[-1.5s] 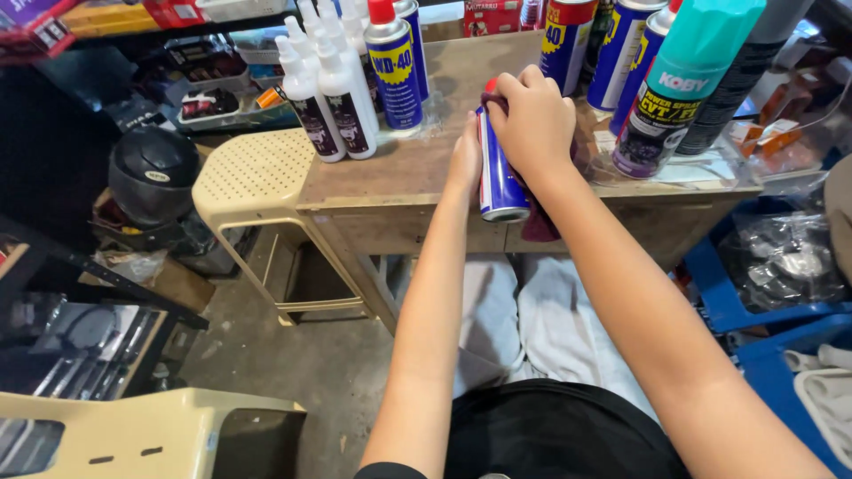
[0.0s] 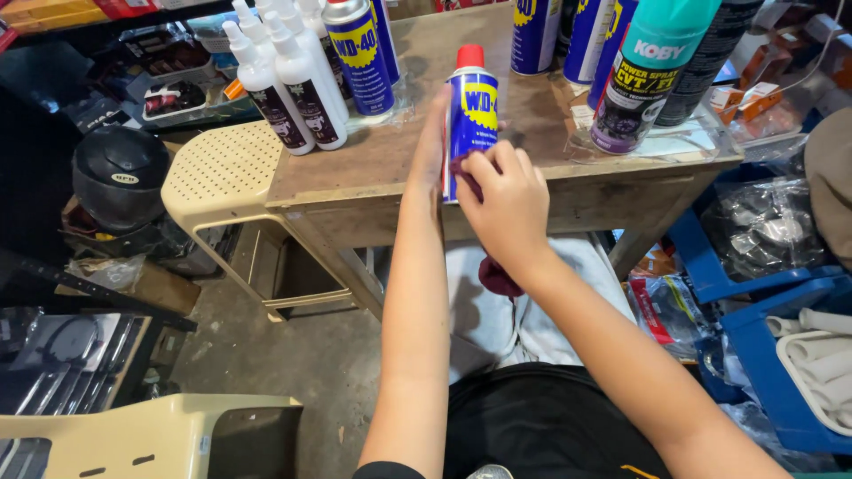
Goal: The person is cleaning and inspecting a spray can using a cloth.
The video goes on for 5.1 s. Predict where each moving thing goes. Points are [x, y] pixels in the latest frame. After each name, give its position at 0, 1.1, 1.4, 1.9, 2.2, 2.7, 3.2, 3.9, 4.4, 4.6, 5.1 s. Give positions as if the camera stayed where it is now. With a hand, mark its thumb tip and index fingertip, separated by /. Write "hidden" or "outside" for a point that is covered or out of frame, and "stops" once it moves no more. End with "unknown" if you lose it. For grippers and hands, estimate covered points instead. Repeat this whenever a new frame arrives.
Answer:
maroon cloth: [494, 246] [504, 265] [506, 245] [511, 196] [516, 199] [508, 266] [509, 262] [506, 213] [520, 198] [522, 201] [509, 262]
left hand: [444, 90]/[485, 99] [461, 89]/[479, 97] [438, 82]/[474, 91] [449, 92]/[479, 95] [442, 92]/[473, 96] [460, 94]/[478, 99] [438, 84]/[465, 93] [446, 83]/[485, 101] [450, 86]/[490, 116] [453, 92]/[489, 108] [449, 82]/[477, 93]
right hand: [463, 179]/[469, 169] [472, 208]/[475, 198] [476, 176]/[481, 166] [469, 96]/[480, 90] [468, 85]/[478, 76] [472, 215]/[477, 205] [465, 185]/[475, 176] [472, 125]/[483, 117] [480, 119]/[487, 108] [466, 125]/[475, 117] [463, 194]/[466, 185]

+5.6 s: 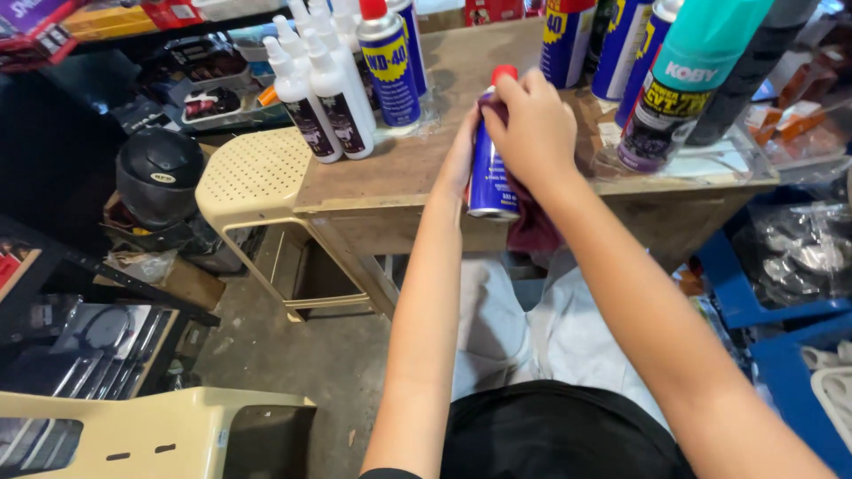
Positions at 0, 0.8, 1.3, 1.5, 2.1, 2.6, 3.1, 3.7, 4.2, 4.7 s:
blue WD-40 spray can with red cap: [495, 152] [513, 156] [505, 153] [504, 153] [515, 157] [517, 169] [508, 147] [501, 143] [501, 146] [495, 147]
maroon cloth: [530, 216] [507, 277] [506, 273] [508, 267] [545, 198] [555, 194] [549, 192] [543, 193] stops
left hand: [479, 105]/[509, 111] [488, 107]/[517, 125] [483, 107]/[519, 120] [478, 105]/[521, 120] [516, 120]/[529, 132] [507, 125]/[526, 137] [482, 105]/[519, 110] [477, 98]/[524, 111] [479, 100]/[520, 114] [468, 94]/[511, 111]
right hand: [489, 108]/[503, 100] [498, 224]/[505, 212] [494, 220]/[501, 208] [494, 209]/[500, 198] [547, 123]/[553, 117] [564, 122]/[566, 114] [557, 123]/[561, 114] [552, 125]/[556, 117] [550, 127]/[554, 117] [547, 120]/[541, 115]

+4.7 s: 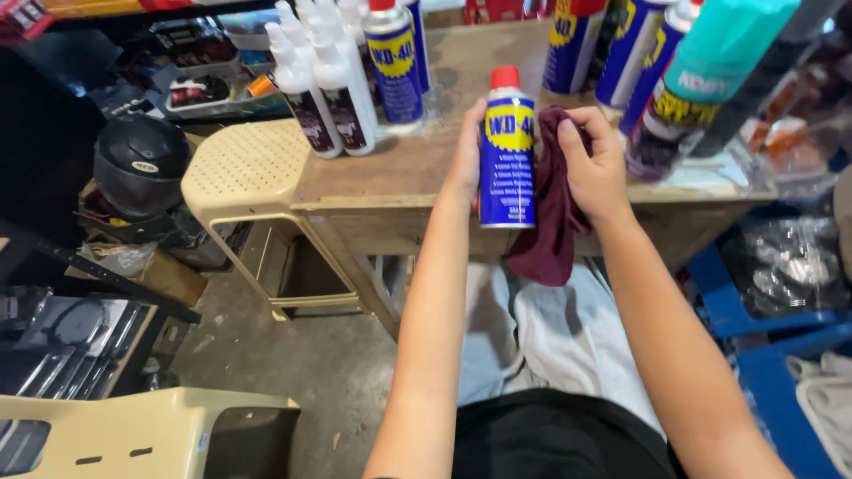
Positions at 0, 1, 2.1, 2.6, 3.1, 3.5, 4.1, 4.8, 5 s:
maroon cloth: [551, 202] [553, 203] [581, 214] [580, 212] [579, 214] [575, 213] [569, 206] [559, 229] [547, 284]
left hand: [483, 98]/[524, 116] [481, 102]/[513, 111] [493, 105]/[531, 127] [492, 106]/[534, 127] [492, 107]/[533, 128] [490, 109]/[530, 127] [487, 110]/[518, 128] [484, 110]/[513, 133] [483, 110]/[513, 124]
right hand: [562, 126]/[555, 121] [522, 129]/[516, 124] [577, 144]/[569, 143] [576, 144]/[569, 145] [576, 144]/[569, 148] [573, 145]/[566, 147] [575, 135]/[567, 134] [499, 177]/[514, 172] [492, 238]/[504, 235]

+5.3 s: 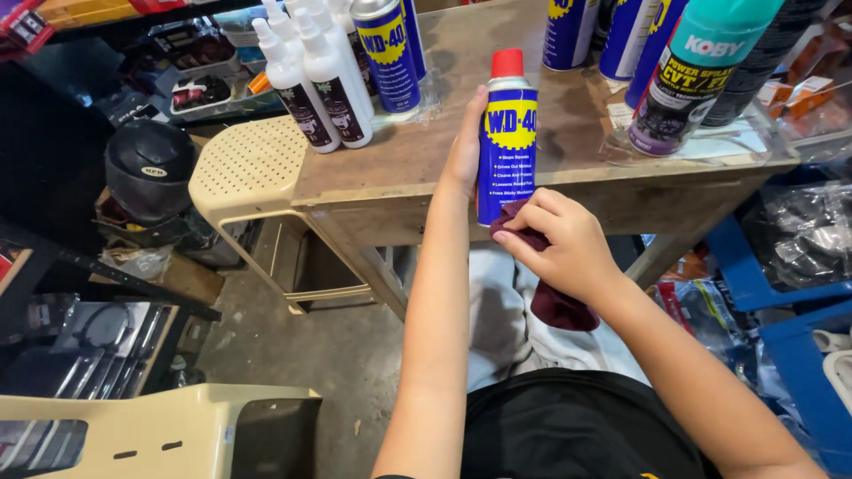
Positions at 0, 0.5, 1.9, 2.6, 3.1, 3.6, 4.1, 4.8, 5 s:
maroon cloth: [552, 279] [544, 266] [540, 196] [541, 202] [544, 201] [547, 208] [556, 187] [541, 276] [544, 277]
left hand: [479, 91]/[514, 106] [476, 89]/[515, 104] [490, 77]/[514, 103] [492, 74]/[516, 101] [494, 69]/[520, 98] [487, 72]/[513, 98] [473, 78]/[511, 95] [485, 79]/[509, 100] [485, 80]/[508, 100]
right hand: [502, 238]/[511, 232] [517, 232]/[529, 223] [535, 139]/[548, 135] [544, 139]/[552, 132] [546, 136]/[553, 130] [545, 127]/[554, 124] [483, 78]/[506, 61] [479, 177]/[500, 171] [478, 180]/[498, 172]

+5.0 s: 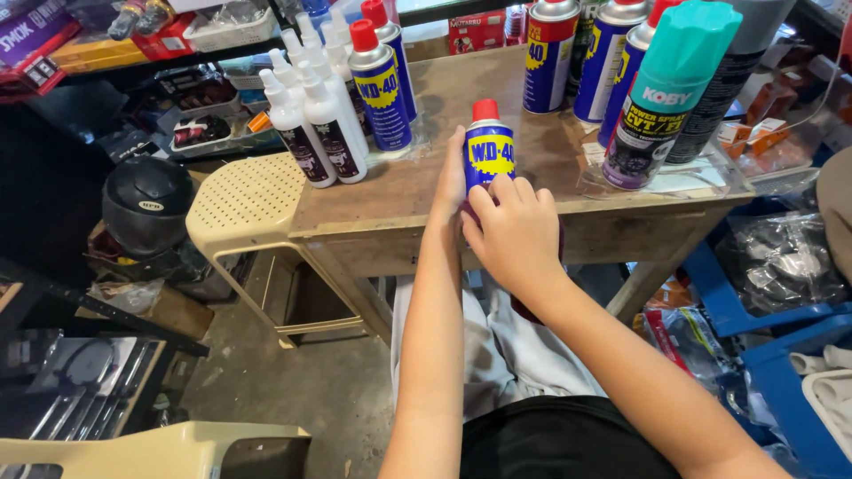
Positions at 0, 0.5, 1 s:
maroon cloth: [524, 299] [519, 251] [520, 244]
left hand: [468, 122]/[490, 139] [449, 122]/[481, 140] [451, 123]/[482, 140]
right hand: [462, 210]/[480, 203] [460, 165]/[481, 160] [464, 146]/[485, 140]

